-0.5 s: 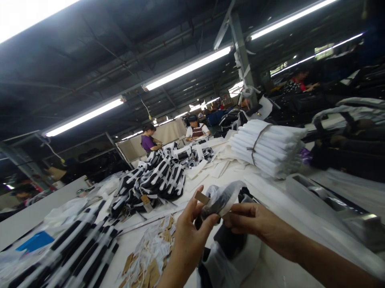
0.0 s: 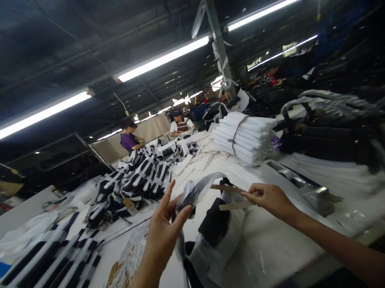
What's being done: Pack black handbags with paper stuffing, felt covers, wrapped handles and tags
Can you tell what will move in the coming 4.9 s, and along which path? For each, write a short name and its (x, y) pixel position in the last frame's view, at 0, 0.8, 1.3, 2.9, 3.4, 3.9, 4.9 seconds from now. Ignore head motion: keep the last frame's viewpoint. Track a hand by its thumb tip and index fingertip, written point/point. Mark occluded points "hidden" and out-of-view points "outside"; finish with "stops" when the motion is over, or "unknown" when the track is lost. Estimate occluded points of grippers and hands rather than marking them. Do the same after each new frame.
black handbag with white felt cover: (211, 234) (209, 234) (213, 242) (211, 246) (209, 248) (203, 248) (207, 249)
brown and white cardboard strip: (233, 206) (239, 201) (202, 199) hidden (172, 198) (174, 201) (189, 209)
curved brown cardboard strip: (227, 189) (246, 206) (264, 222) stops
left hand: (190, 205)/(171, 183) (189, 203)/(182, 187) (189, 208)/(184, 189) (189, 216)/(189, 197) (189, 217)/(188, 197) (167, 213)/(160, 194) (191, 211)/(188, 207)
right hand: (242, 193)/(250, 200) (242, 215)/(238, 220) (200, 212)/(191, 211) (191, 216)/(189, 221) unknown

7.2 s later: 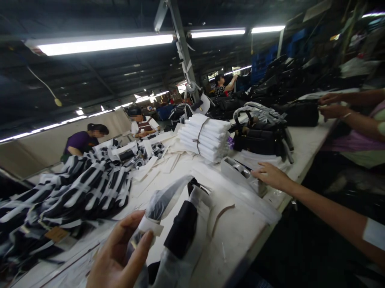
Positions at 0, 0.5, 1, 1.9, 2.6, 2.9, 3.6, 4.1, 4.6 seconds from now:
black handbag with white felt cover: (177, 236) (177, 236) (177, 235) (176, 255) (178, 250) (178, 250) (184, 251) (183, 248) (184, 252)
brown and white cardboard strip: (150, 226) (149, 227) (147, 228) (161, 216) (164, 221) (162, 222) stops
piece of clear tape: hidden (259, 174) (268, 192) (158, 226) (163, 225) (162, 227) hidden hidden hidden
right hand: (252, 172)/(254, 176) (263, 171)/(260, 173) (268, 184)/(266, 189) (155, 232)/(163, 237) (162, 236)/(160, 228) (158, 237)/(154, 226) (162, 234)/(153, 234) (162, 227)/(156, 219) (153, 232)/(153, 224)

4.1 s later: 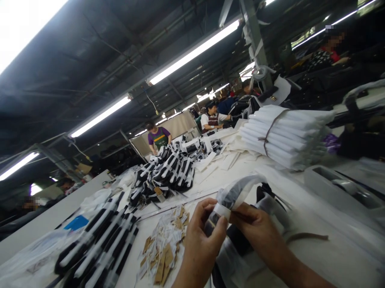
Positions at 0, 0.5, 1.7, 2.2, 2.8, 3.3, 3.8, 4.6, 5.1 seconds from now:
brown and white cardboard strip: (222, 210) (221, 211) (228, 201) stops
hang tag with string: hidden hidden hidden hidden (158, 196) (186, 219) (270, 280) (248, 278) (236, 280)
left hand: (224, 216)/(220, 206) (224, 216)/(216, 207) (177, 231)/(178, 229) (190, 202)/(187, 200) (157, 177)/(158, 180) (162, 176)/(164, 177) (191, 201)/(193, 202) (210, 226)/(211, 229) (184, 239)/(188, 245)

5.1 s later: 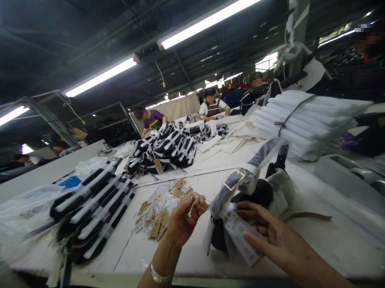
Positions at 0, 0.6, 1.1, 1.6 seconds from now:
hang tag with string: (245, 238) (235, 221) (231, 220) (226, 216)
left hand: (193, 198)/(196, 204) (216, 220)/(219, 205) (217, 221)/(213, 196) (218, 225)/(208, 197)
right hand: (244, 230)/(237, 207) (248, 233)/(238, 215) (239, 218)/(227, 208) (232, 214)/(226, 211)

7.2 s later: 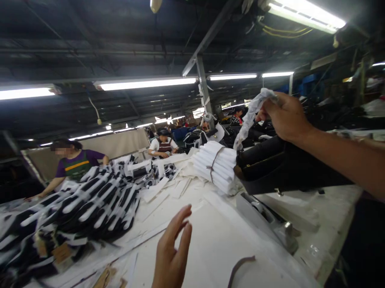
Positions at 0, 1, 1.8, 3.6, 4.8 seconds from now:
black handbag with gold clasp: (289, 164) outside outside outside outside
left hand: (189, 224)/(187, 208) outside/(134, 283) outside outside/(124, 285) outside
right hand: (264, 98)/(257, 109) (206, 223)/(201, 222) (205, 252)/(202, 232) (201, 241)/(202, 228) outside/(181, 284)

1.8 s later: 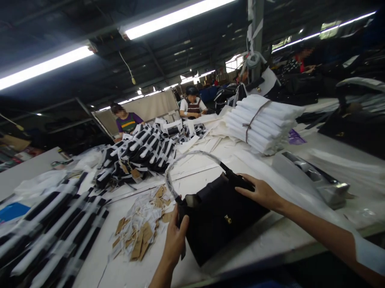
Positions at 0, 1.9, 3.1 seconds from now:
black handbag with gold clasp: (221, 214) (217, 211) (210, 210)
left hand: (183, 210)/(181, 200) (175, 197)/(176, 193) (209, 240)/(218, 209)
right hand: (237, 188)/(235, 176) (232, 181)/(233, 174) (238, 221)/(215, 201)

